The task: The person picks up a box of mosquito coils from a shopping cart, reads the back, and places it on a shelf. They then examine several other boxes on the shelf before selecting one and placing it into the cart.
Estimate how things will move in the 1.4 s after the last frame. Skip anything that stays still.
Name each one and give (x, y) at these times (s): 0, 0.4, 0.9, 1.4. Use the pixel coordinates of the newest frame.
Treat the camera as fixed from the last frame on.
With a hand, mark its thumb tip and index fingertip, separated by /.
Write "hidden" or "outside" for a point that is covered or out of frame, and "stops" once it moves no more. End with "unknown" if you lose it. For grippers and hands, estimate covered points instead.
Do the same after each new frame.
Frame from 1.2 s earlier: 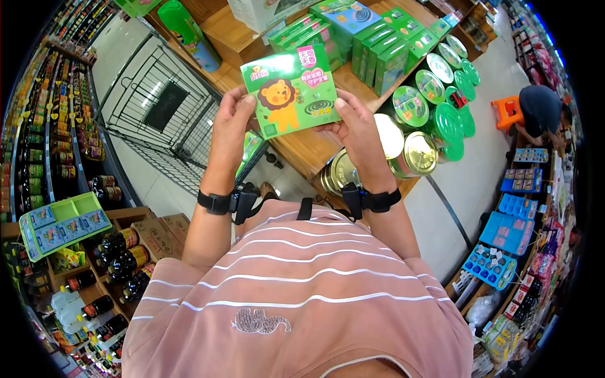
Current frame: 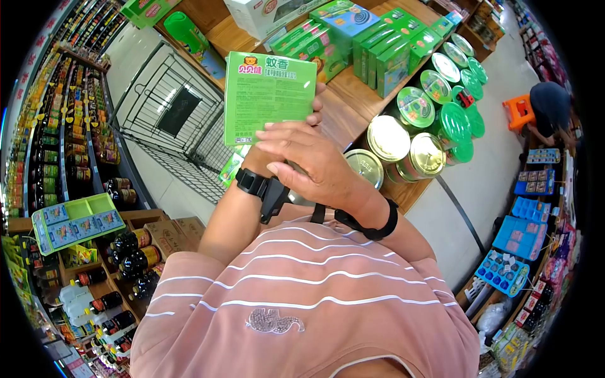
green mosquito coil box with a cartoon lion: (270, 98) (274, 97) (275, 96) (281, 91)
right hand: (276, 167)/(263, 147) (280, 163)/(266, 145) (287, 152)/(273, 142) (291, 145)/(280, 134)

